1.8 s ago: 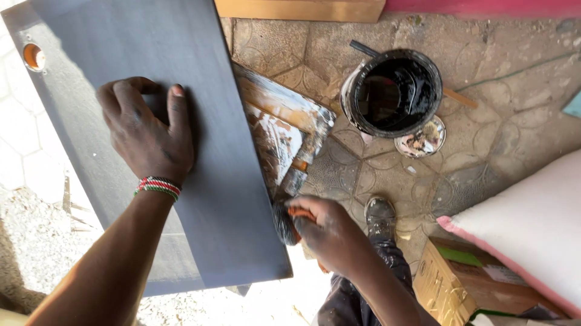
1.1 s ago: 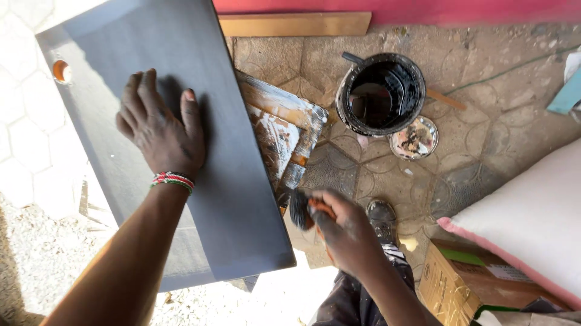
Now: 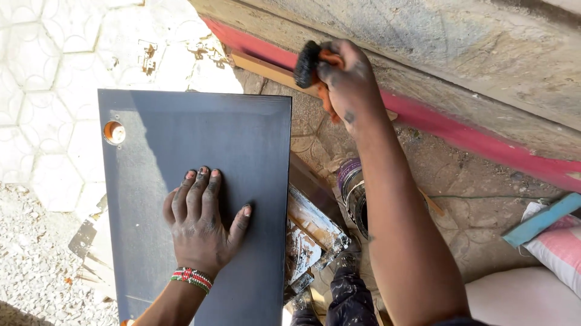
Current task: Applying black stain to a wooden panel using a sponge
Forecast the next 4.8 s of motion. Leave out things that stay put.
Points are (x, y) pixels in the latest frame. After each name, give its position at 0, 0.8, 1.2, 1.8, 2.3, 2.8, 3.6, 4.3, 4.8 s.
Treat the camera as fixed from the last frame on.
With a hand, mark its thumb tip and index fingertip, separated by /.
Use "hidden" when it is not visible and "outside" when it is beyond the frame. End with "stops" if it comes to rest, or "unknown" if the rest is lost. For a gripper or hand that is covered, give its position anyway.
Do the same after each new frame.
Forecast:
orange sponge with black-stained tip: (314, 65) (295, 235) (291, 280) outside (287, 288) (295, 125) (279, 255) outside (340, 261)
left hand: (249, 206)/(215, 173) (246, 205)/(212, 175) (246, 205)/(213, 174) (247, 204)/(217, 192) (250, 201)/(219, 182) (251, 199)/(219, 169) (251, 198)/(220, 170) (247, 200)/(219, 173) (236, 186)/(219, 173)
right hand: (323, 74)/(320, 53) (304, 231)/(291, 220) (299, 277)/(286, 268) outside (296, 290)/(293, 297) (316, 122)/(295, 118) (276, 258)/(284, 252) outside (344, 263)/(345, 242)

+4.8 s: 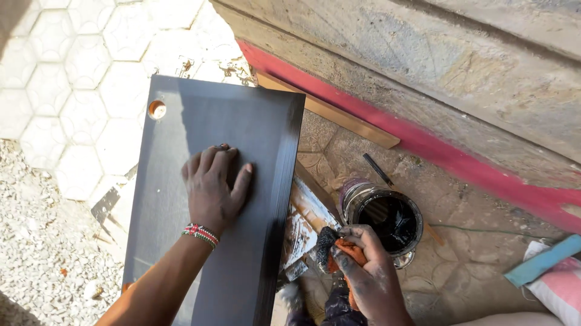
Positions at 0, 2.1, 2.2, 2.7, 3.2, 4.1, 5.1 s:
orange sponge with black-stained tip: (334, 251) outside outside outside (387, 231) (386, 224) (384, 233)
right hand: (338, 252)/(340, 234) outside/(268, 319) outside outside (385, 240)/(394, 226) (386, 214)/(384, 219) (380, 238)/(380, 229)

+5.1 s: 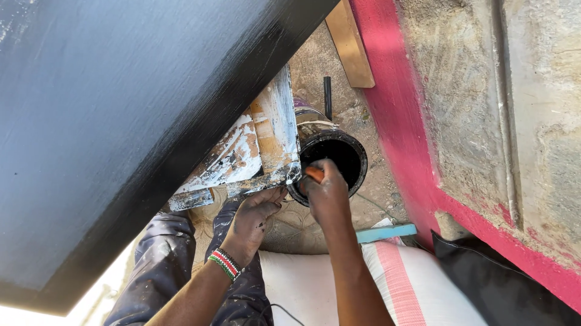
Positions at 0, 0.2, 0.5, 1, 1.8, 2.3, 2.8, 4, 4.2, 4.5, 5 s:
orange sponge with black-stained tip: (310, 177) (304, 193) (318, 187) (308, 192) (315, 152) (318, 181) (314, 182) (240, 146) (136, 148) (70, 254) outside
left hand: (279, 207)/(283, 186) (278, 206)/(282, 186) (276, 204)/(282, 189) (276, 203)/(283, 188) (270, 201)/(274, 190) (278, 196)/(283, 188) (277, 196)/(283, 185) outside outside outside (73, 10)/outside
right hand: (303, 181)/(306, 170) (310, 184)/(307, 180) (322, 176)/(322, 179) (316, 184)/(311, 179) (316, 152)/(318, 148) (321, 175)/(319, 165) (318, 167)/(316, 163) (247, 163)/(259, 123) (148, 148)/(161, 112) (105, 244)/(80, 246) outside

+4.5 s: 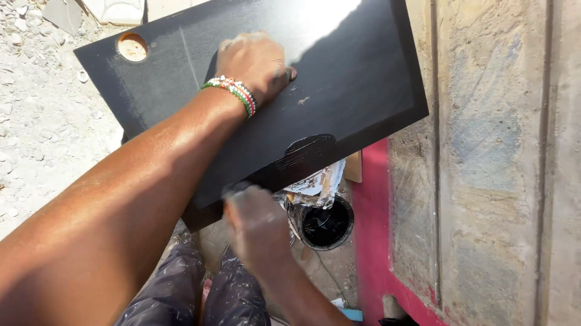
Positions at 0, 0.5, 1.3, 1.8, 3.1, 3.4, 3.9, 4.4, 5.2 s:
orange sponge with black-stained tip: (234, 197) (403, 111) (449, 87) (231, 188) (337, 232) (320, 213) (317, 212) (310, 229) (343, 237)
left hand: (296, 71)/(270, 71) (286, 102)/(264, 83) (292, 101)/(268, 83) (290, 103)/(276, 81) (309, 176)/(287, 194) (294, 259)/(296, 259) (293, 245)/(290, 250) (292, 242)/(289, 222) (289, 260)/(296, 257)
right hand: (248, 200)/(247, 195) (392, 111)/(398, 106) (434, 93)/(439, 81) (242, 204)/(236, 196) (336, 233)/(341, 224) (323, 218)/(318, 220) (319, 213)/(314, 209) (313, 227)/(310, 220) (350, 224)/(338, 223)

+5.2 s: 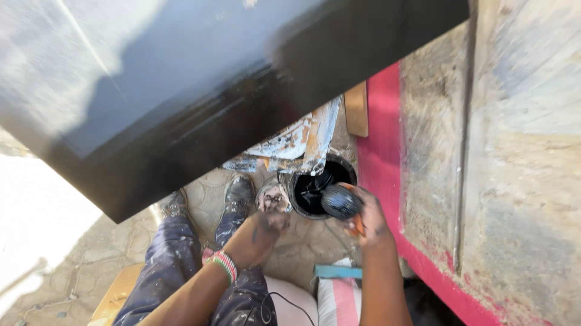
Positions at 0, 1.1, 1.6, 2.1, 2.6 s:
orange sponge with black-stained tip: (343, 204) (103, 130) (246, 52) outside (85, 125)
left hand: (279, 234)/(288, 230) outside (196, 4)/outside (193, 1)/outside outside
right hand: (351, 188)/(338, 188) (121, 141)/(113, 129) (239, 68)/(238, 53) outside (111, 144)/(91, 122)

